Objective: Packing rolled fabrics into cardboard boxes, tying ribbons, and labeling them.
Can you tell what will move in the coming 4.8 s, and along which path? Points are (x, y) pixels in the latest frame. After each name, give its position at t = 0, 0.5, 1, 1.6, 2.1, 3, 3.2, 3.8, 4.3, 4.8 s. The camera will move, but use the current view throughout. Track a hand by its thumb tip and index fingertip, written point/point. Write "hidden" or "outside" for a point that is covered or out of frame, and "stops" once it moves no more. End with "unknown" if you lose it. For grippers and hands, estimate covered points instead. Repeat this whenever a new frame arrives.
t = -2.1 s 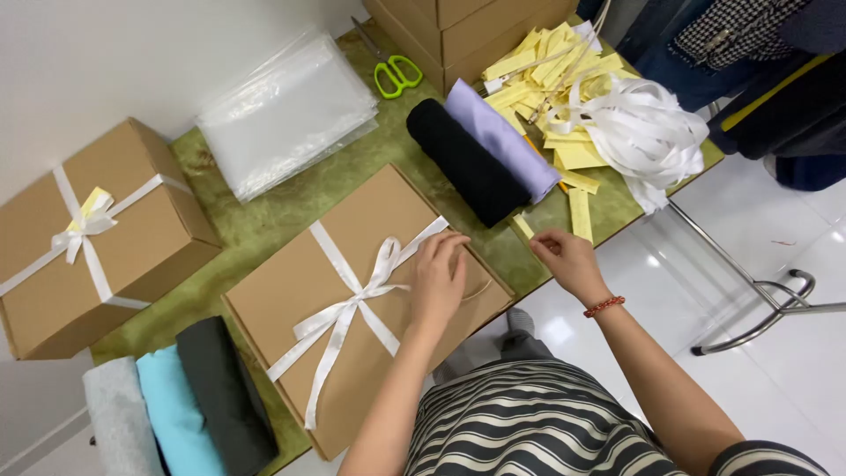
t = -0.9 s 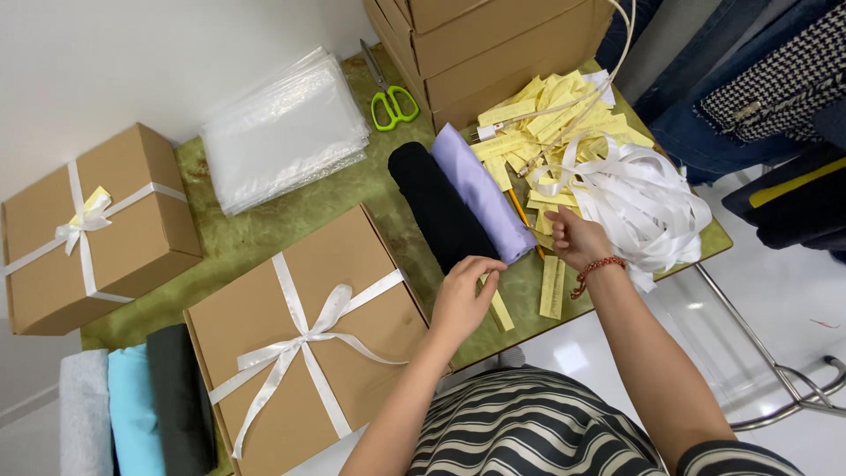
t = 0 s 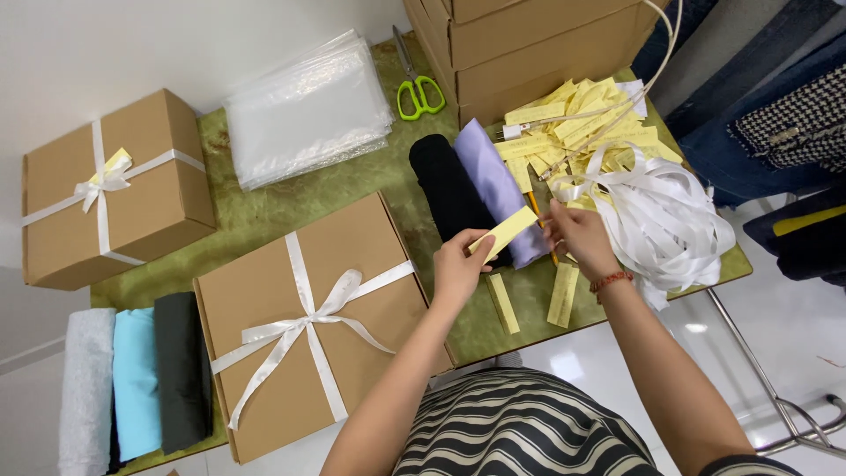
yellow paper label strip: (504, 233) (475, 245) (476, 250) (406, 278) (331, 324) (343, 242) (343, 239) (334, 239) (327, 247) (326, 248)
orange pencil: (534, 205) (543, 226) (551, 185) (451, 229) (340, 292) (355, 208) (352, 206) (385, 185) (341, 218) (335, 209)
left hand: (492, 240)/(492, 234) (466, 256)/(461, 244) (468, 262)/(465, 250) (390, 293)/(388, 274) (311, 330)/(317, 325) (309, 256)/(306, 256) (312, 254)/(308, 254) (317, 255)/(298, 246) (316, 257)/(297, 249) (312, 256)/(282, 229)
right hand: (551, 200)/(542, 220) (537, 216)/(551, 216) (552, 196)/(557, 188) (439, 238)/(435, 229) (342, 320)/(343, 308) (358, 235)/(370, 229) (358, 232)/(366, 226) (373, 175)/(383, 189) (339, 198)/(321, 214) (307, 224)/(309, 219)

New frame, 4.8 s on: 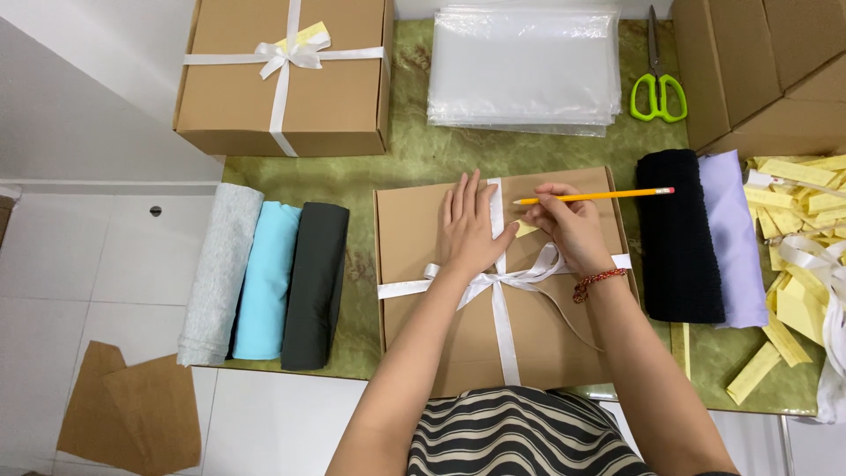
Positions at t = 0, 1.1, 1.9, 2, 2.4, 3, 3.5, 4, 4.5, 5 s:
yellow paper label strip: (531, 226) (530, 228) (547, 217) (534, 223) (549, 216) (549, 217) (530, 224) (548, 215) stops
orange pencil: (594, 196) (598, 188) (578, 186) (603, 183) (586, 196) (580, 200) (602, 202) (580, 199) stops
right hand: (538, 195)/(537, 190) (543, 200)/(538, 211) (530, 205)/(532, 212) (541, 194)/(539, 204) (533, 210)/(529, 215) (530, 210)/(528, 213) (534, 204)/(535, 199) (528, 213)/(527, 215) (530, 212)/(530, 214) (535, 209)/(535, 213)

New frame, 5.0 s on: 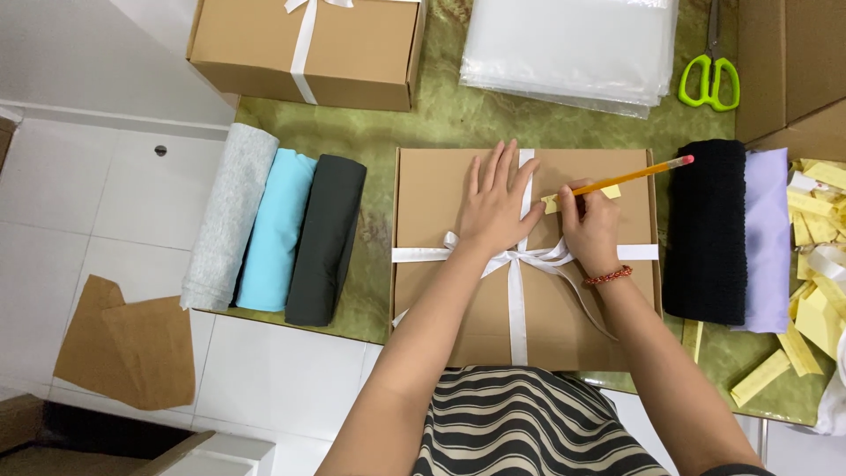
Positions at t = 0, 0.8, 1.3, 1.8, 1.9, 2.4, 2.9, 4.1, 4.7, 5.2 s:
orange pencil: (619, 178) (625, 178) (627, 174) (636, 173) (634, 171) (643, 172) (642, 172) (646, 171) (643, 167) (651, 172)
left hand: (542, 205)/(535, 161) (544, 203)/(533, 158) (545, 201)/(536, 161) (544, 201)/(536, 163) (543, 201)/(536, 163) (542, 205)/(535, 165) (544, 207)/(555, 199) stops
right hand: (565, 188)/(564, 192) (567, 186)/(567, 191) (569, 184)/(570, 192) (575, 182)/(575, 191) (577, 183)/(576, 190) (576, 182)/(576, 190) (580, 183)/(579, 190) (584, 180)/(586, 200) stops

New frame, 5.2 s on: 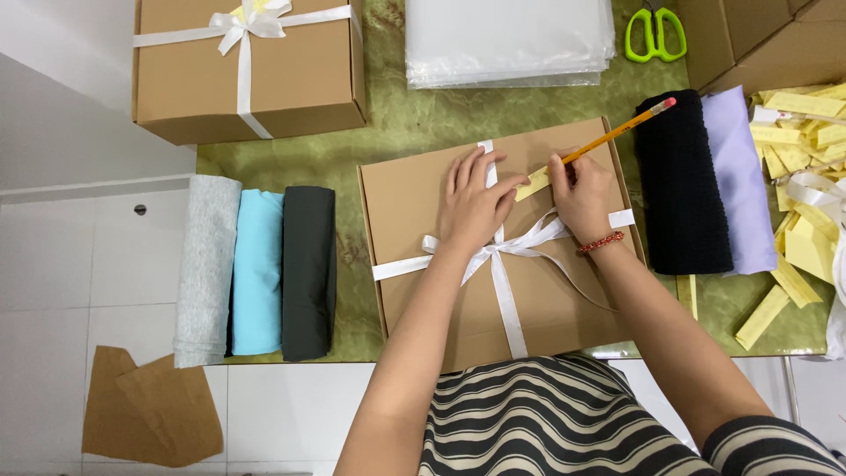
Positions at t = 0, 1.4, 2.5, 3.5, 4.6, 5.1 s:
orange pencil: (609, 136) (624, 133) (624, 131) (637, 124) (642, 130) (641, 147)
right hand: (548, 153)/(557, 174) (561, 151)/(561, 155) (569, 150)/(568, 153) (573, 145)/(575, 148) (583, 141)/(582, 146) (567, 154)/(561, 161)

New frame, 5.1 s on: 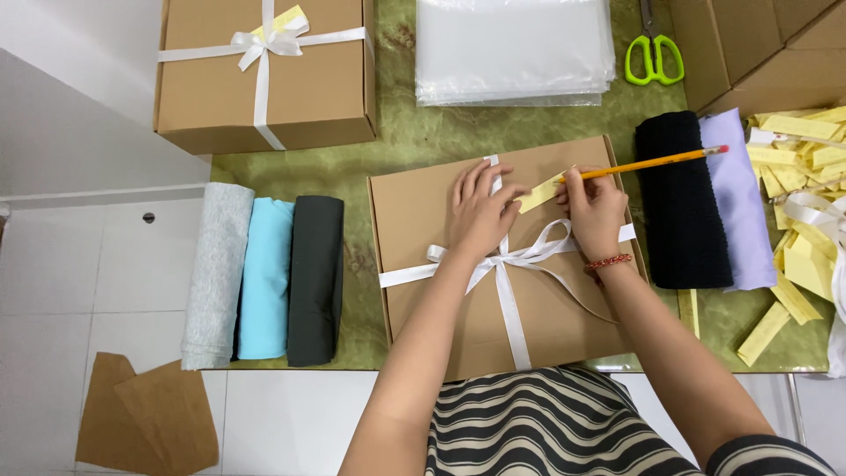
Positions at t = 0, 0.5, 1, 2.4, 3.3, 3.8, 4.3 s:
orange pencil: (642, 164) (684, 209) (648, 212) (586, 171) (593, 169) (606, 166) (603, 160)
right hand: (571, 169)/(565, 176) (626, 175)/(617, 168) (583, 186)/(575, 184) (531, 194)/(535, 199) (542, 193)/(549, 202) (544, 188)/(544, 192) (544, 190)/(547, 195)

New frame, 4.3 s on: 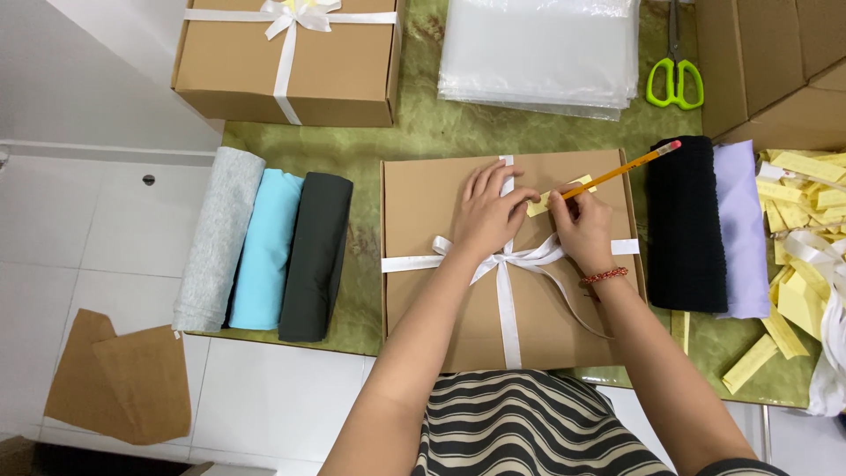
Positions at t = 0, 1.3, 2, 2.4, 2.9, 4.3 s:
orange pencil: (615, 172) (620, 176) (626, 175) stops
right hand: (553, 194)/(555, 199) (561, 191)/(564, 199) (560, 189)/(561, 193) (564, 185)/(566, 194) (568, 185)/(570, 188) (570, 184)/(572, 183)

